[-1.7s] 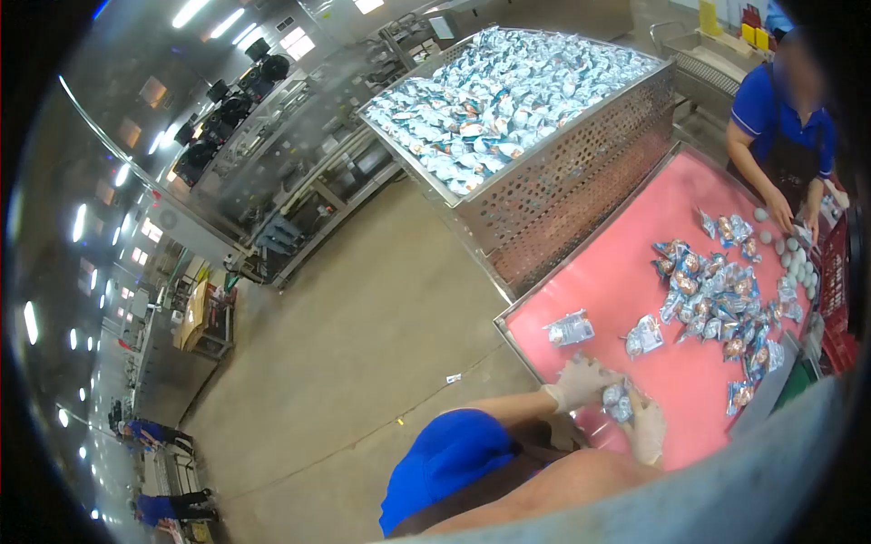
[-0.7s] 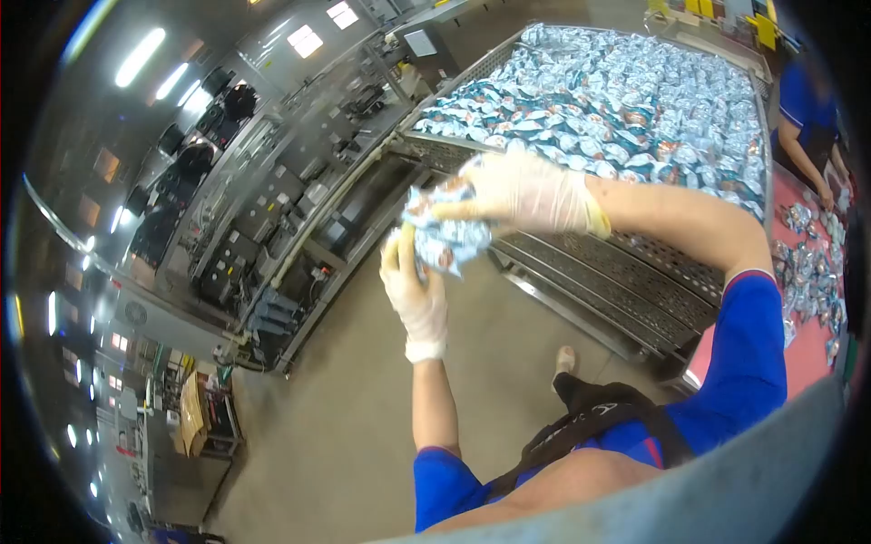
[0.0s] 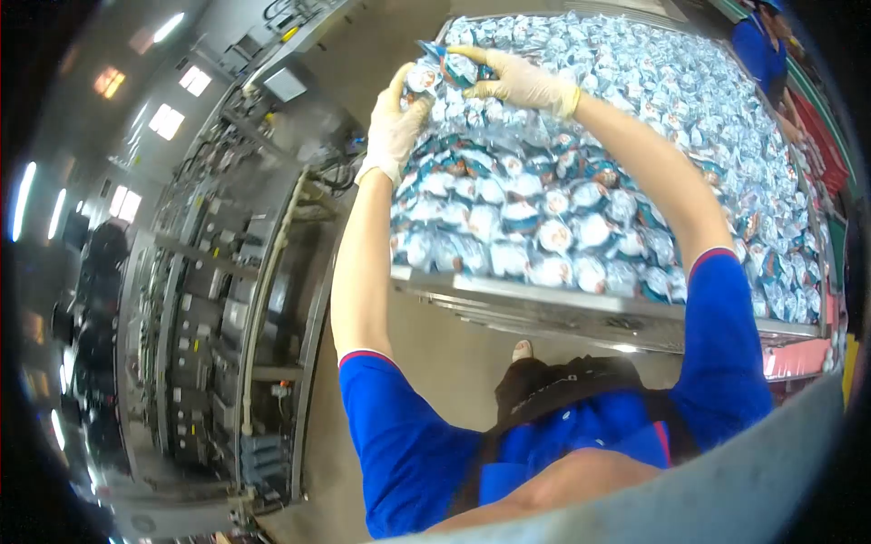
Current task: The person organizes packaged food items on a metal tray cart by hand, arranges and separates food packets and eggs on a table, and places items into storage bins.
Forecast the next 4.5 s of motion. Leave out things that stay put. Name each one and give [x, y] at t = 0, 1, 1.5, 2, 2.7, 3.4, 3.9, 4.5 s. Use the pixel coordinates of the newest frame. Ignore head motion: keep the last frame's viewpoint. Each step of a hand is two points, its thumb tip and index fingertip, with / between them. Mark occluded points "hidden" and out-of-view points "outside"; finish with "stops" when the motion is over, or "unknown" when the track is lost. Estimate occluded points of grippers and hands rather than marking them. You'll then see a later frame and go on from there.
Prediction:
bunch of silver-blue food packets: [441, 73] [471, 119] [467, 122] hidden hidden hidden hidden hidden
silver-blue food packet: hidden hidden hidden hidden [548, 107] [561, 48] [702, 122] [748, 167]
left hand: [430, 101]/[411, 70] [447, 127]/[451, 116] [445, 131]/[450, 110] [495, 97]/[494, 70] [540, 127]/[533, 106] [540, 126]/[534, 106] [542, 126]/[539, 107] [543, 126]/[542, 106]
right hand: [464, 94]/[446, 51] [479, 136]/[481, 110] [477, 136]/[483, 112] [563, 86]/[564, 76] [561, 130]/[551, 102] [583, 58]/[585, 36] [724, 141]/[724, 125] [752, 193]/[760, 186]

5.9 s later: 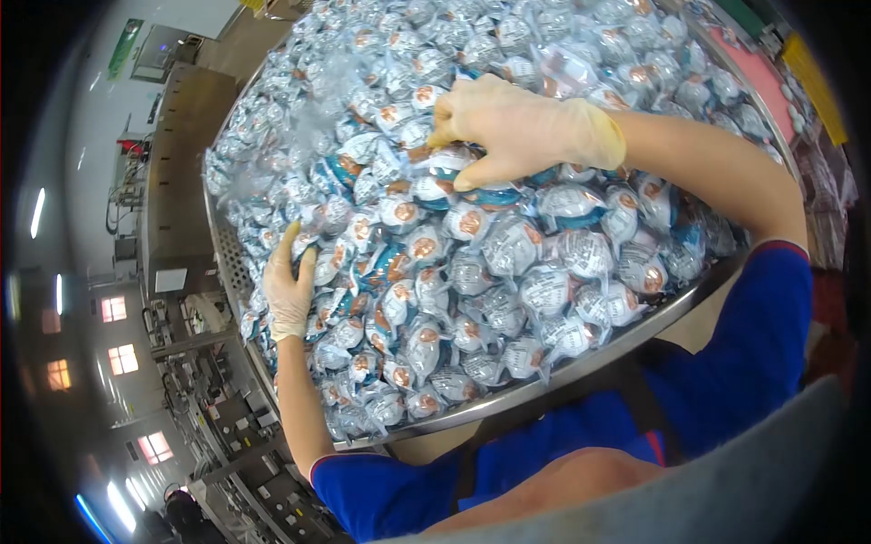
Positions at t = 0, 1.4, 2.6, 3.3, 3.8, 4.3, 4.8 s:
right hand: [466, 172]/[445, 144] [679, 210]/[658, 162] [579, 233]/[586, 203] [565, 228]/[537, 188] [533, 213]/[494, 180] [518, 154]/[481, 121] [530, 137]/[530, 102]

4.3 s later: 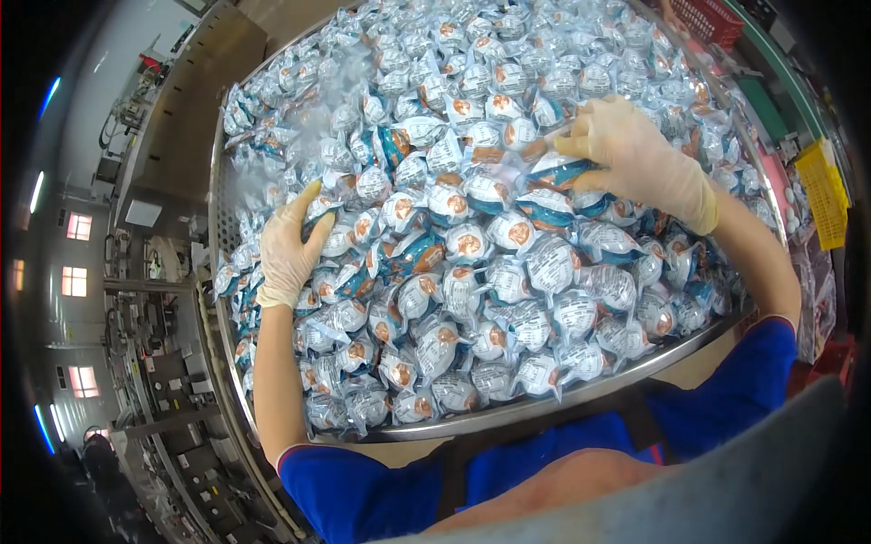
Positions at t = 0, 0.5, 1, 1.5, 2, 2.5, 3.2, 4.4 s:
right hand: [579, 185]/[559, 145] [591, 174]/[602, 145] [496, 208]/[511, 181] [468, 214]/[447, 167] [454, 201]/[445, 162] [677, 157]/[670, 102] [804, 224]/[798, 211] [710, 128]/[715, 119]

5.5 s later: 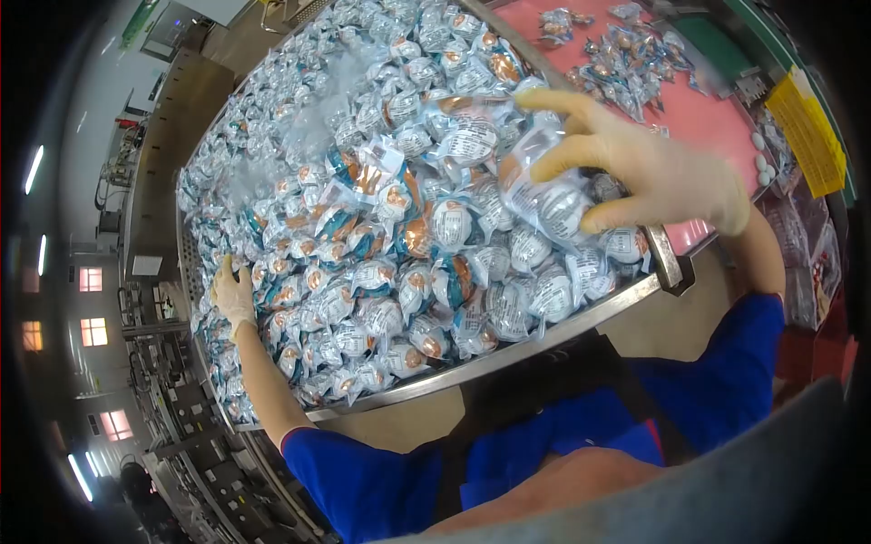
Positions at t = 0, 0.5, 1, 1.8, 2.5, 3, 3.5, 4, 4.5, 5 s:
silver-blue food packet: [548, 190] [550, 213] [252, 253] [268, 241] [230, 255] [228, 274] [229, 279] [227, 263] [208, 270] [202, 230]
left hand: [241, 268]/[226, 256] [243, 269]/[229, 254] [243, 277]/[230, 258] [218, 280]/[223, 256] [194, 265]/[219, 241] [206, 299]/[207, 285] [192, 299]/[206, 290] [182, 296]/[200, 286] [202, 328]/[195, 308] [196, 306]/[194, 293]
right hand: [595, 217]/[547, 180] [582, 225]/[525, 180] [260, 260]/[253, 229] [270, 250]/[272, 228] [234, 268]/[232, 255] [235, 285]/[228, 264] [235, 285]/[229, 266] [237, 265]/[226, 262] [216, 265]/[205, 262] [206, 234]/[191, 211]

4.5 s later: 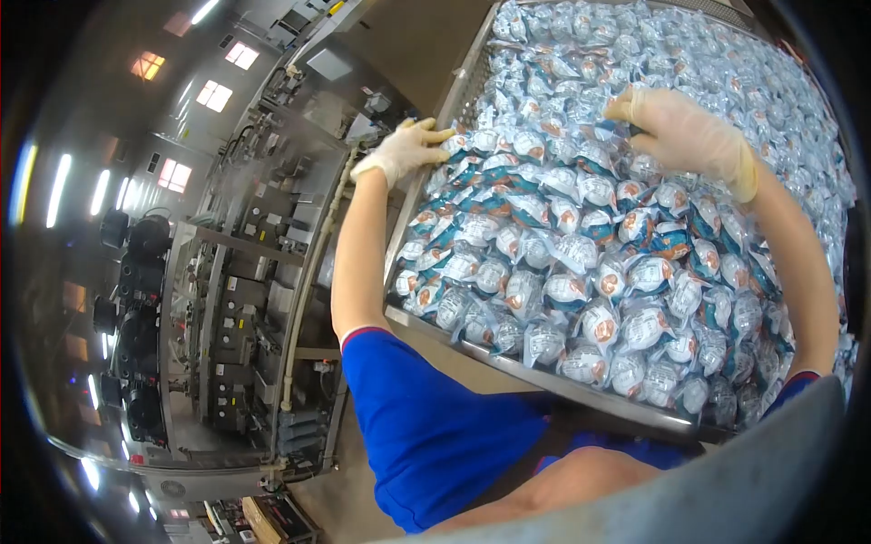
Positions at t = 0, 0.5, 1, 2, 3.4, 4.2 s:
silver-blue food packet: [612, 125] [790, 152] [733, 148] [813, 151] [744, 219] hidden
left hand: [446, 160]/[450, 132] [466, 131]/[469, 116] [495, 133]/[505, 124] [504, 124]/[507, 110] [728, 260]/[738, 233] [742, 273]/[768, 233]
right hand: [640, 137]/[616, 115] [809, 176]/[797, 128] [764, 161]/[742, 117] [830, 181]/[823, 135] [744, 258]/[746, 238] [826, 258]/[833, 213]

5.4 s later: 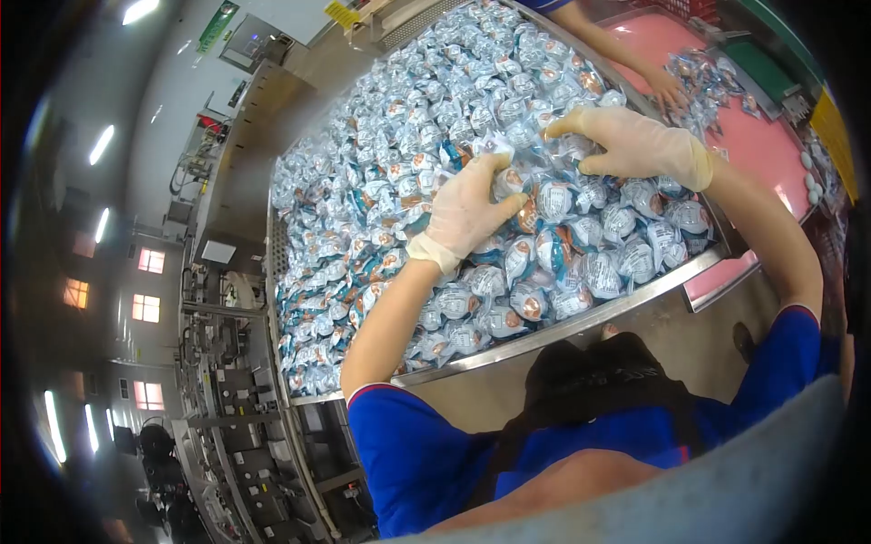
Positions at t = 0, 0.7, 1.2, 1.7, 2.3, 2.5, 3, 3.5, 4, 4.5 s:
silver-blue food packet: [510, 180] [464, 119] [680, 55] [842, 221] [755, 221] [753, 217] [773, 207] [743, 214] [732, 206] [761, 182]
orange and teal food packet: [572, 150] [591, 137] [705, 127] [806, 267] [746, 266] [747, 260] [764, 241] [745, 253] [745, 238] [745, 238]
left hand: [520, 200]/[503, 161] [475, 144]/[422, 63] [465, 140]/[441, 77] [496, 196]/[498, 164] [522, 144]/[516, 112] [531, 142]/[524, 126] [519, 144]/[520, 131] [520, 134]/[514, 125] [723, 64]/[707, 44] [768, 174]/[757, 166]
right hand: [593, 166]/[556, 131] [543, 96]/[549, 99] [695, 67]/[664, 54] [830, 248]/[822, 228] [750, 225]/[744, 238] [747, 223]/[741, 235] [770, 207]/[762, 218] [741, 217]/[736, 225] [738, 200]/[738, 209] [766, 190]/[760, 190]

